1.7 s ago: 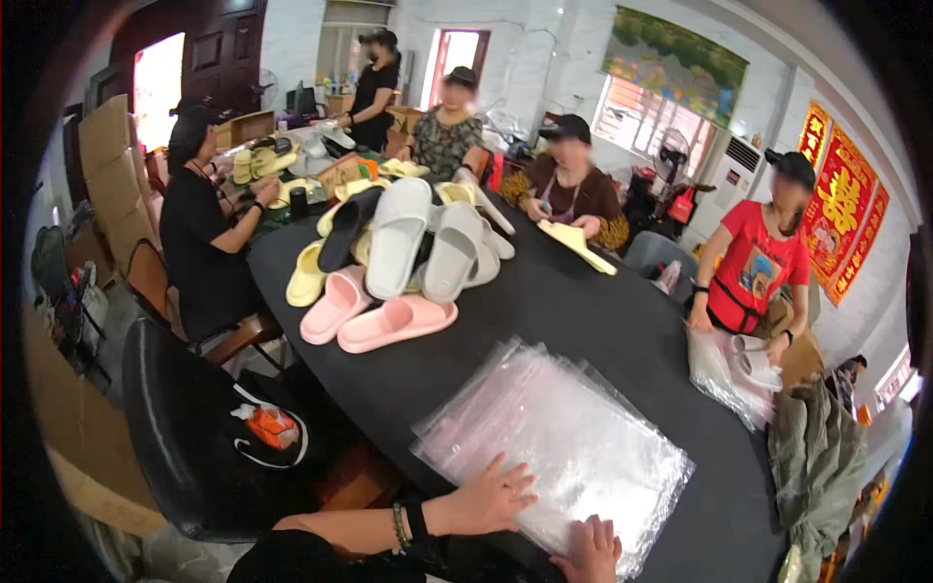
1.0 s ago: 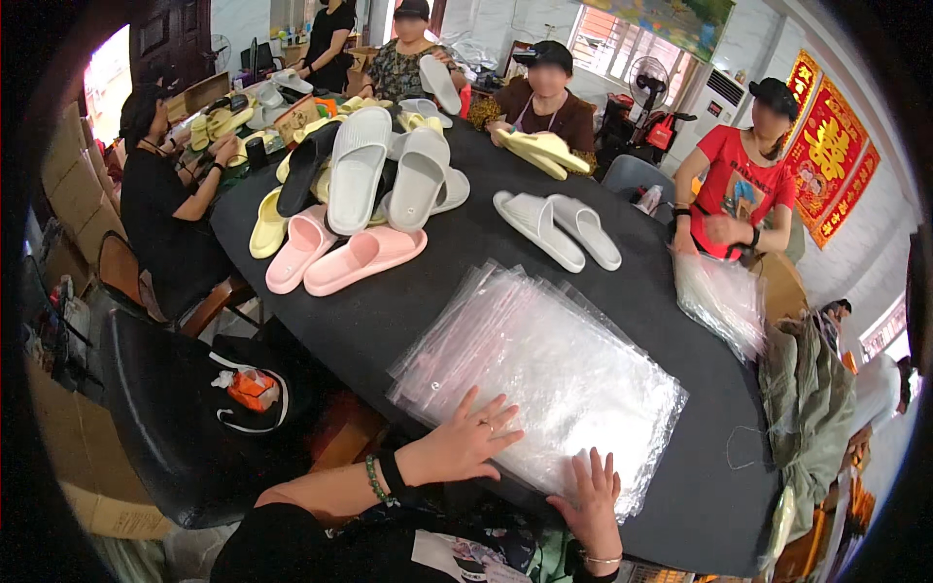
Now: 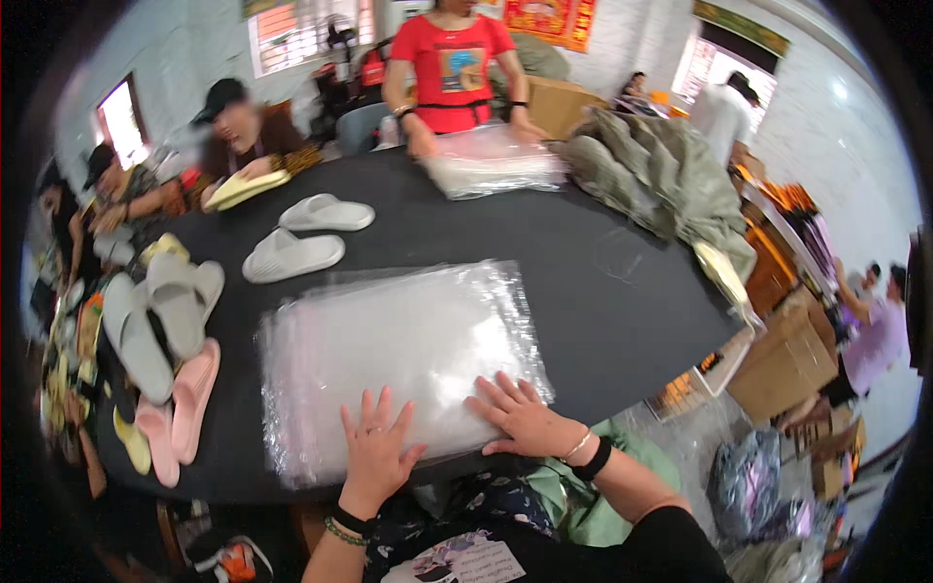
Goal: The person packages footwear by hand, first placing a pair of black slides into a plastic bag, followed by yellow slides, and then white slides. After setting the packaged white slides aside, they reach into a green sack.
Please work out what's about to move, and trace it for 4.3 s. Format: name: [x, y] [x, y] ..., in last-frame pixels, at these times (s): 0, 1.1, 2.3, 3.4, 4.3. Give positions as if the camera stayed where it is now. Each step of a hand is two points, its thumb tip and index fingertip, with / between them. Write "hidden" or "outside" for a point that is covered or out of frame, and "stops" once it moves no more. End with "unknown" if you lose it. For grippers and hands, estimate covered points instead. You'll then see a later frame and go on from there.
green woven sack: [601, 488] [601, 508] [603, 481] [602, 465] [597, 458]
left hand: [428, 448]/[410, 409] [423, 453]/[419, 422] [524, 486]/[519, 468] [578, 489]/[580, 490] [616, 502]/[606, 504]
right hand: [487, 450]/[472, 399] [548, 493]/[558, 493] [521, 470]/[513, 472] [530, 470]/[523, 464] [529, 469]/[521, 463]

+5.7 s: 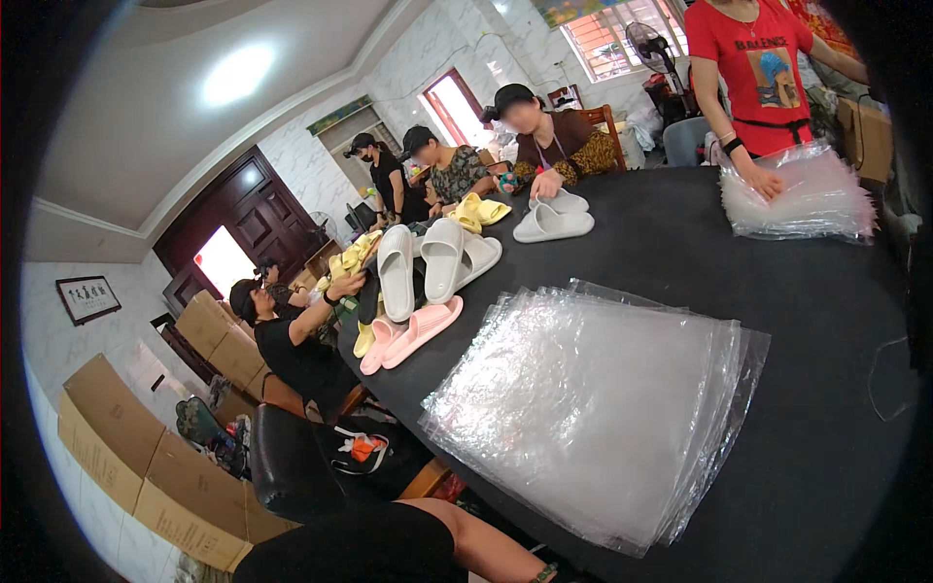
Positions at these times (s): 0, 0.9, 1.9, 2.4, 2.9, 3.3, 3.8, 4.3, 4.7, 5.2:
bunch of bagged yellow and white slides: hidden hidden hidden hidden hidden hidden hidden [868, 272] [802, 315] [610, 351]
left hand: outside outside outside outside outside outside outside [647, 571]/[667, 568] outside outside
right hand: [626, 544]/[629, 535] [626, 559]/[630, 549] outside outside unknown

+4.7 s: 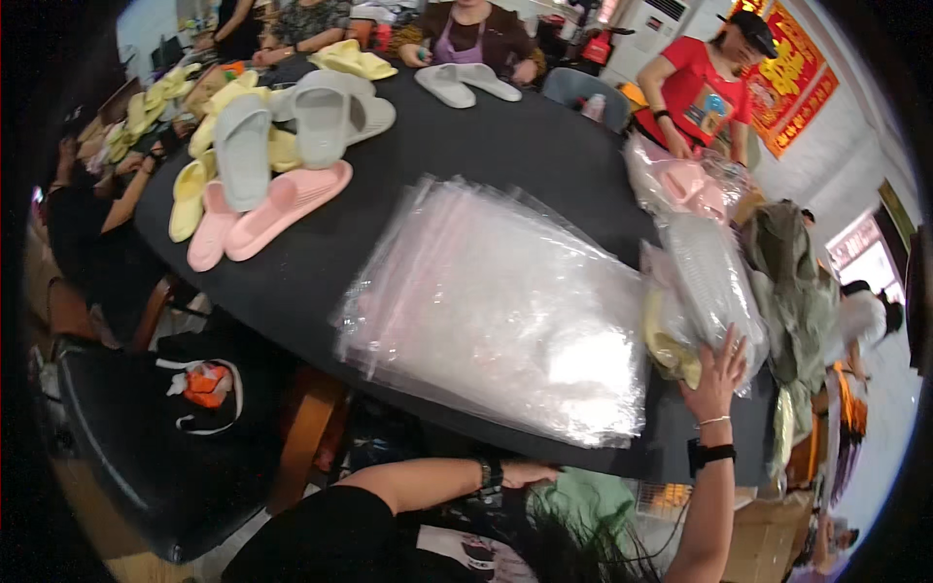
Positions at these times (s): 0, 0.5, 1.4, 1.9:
green woven sack: [586, 500] [577, 502] [552, 506] [560, 515]
bunch of bagged yellow and white slides: [697, 303] [700, 326] stops
left hand: [542, 485]/[562, 479] [556, 486]/[565, 476] [565, 484]/[580, 467] [562, 489]/[568, 471]
right hand: [686, 380]/[705, 350] [656, 407]/[679, 327] [623, 466]/[628, 367] [602, 522]/[578, 488]

